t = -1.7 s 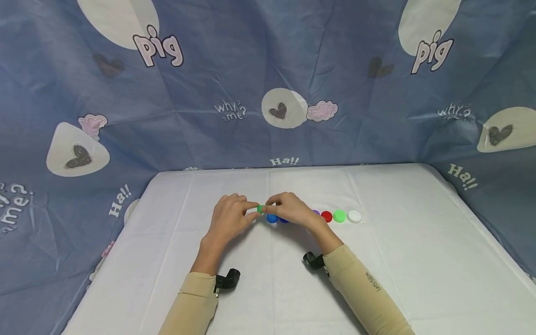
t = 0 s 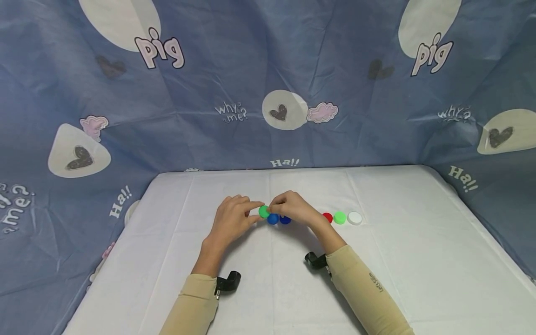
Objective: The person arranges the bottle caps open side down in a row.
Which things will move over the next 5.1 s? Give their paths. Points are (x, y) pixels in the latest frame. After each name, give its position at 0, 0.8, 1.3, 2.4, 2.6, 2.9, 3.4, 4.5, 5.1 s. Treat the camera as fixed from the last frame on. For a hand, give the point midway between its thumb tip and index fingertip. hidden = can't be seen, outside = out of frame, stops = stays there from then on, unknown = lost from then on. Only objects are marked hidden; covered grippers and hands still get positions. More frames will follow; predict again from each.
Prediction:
left hand: (258, 212) (255, 212) (255, 213) (254, 218) (254, 219) (254, 220) (253, 220) (238, 222) (238, 217)
right hand: (263, 212) (258, 211) (258, 212) (256, 216) (256, 217) (257, 218) (256, 218) (245, 220) (243, 215)

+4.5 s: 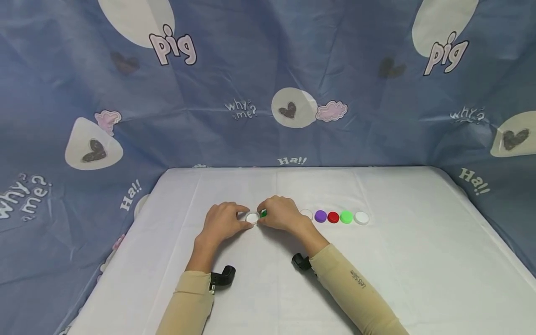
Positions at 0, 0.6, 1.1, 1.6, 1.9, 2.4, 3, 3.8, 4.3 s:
white bottle cap: (251, 218) (252, 213) (255, 212) (252, 209) (252, 208) (255, 208) (258, 209) (258, 207) (256, 205)
left hand: (245, 219) (246, 214) (248, 213) (246, 210) (246, 209) (249, 212) (250, 214) (252, 208) (250, 207)
right hand: (251, 217) (250, 212) (251, 212) (250, 209) (251, 208) (254, 207) (257, 210) (259, 208) (253, 205)

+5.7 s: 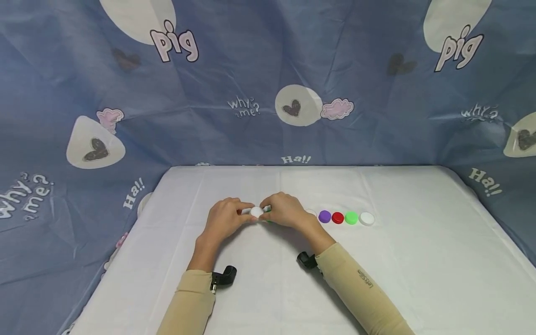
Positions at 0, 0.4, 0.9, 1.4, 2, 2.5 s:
right hand: (254, 213) (253, 214) (253, 215) (253, 213) (261, 206) (270, 203)

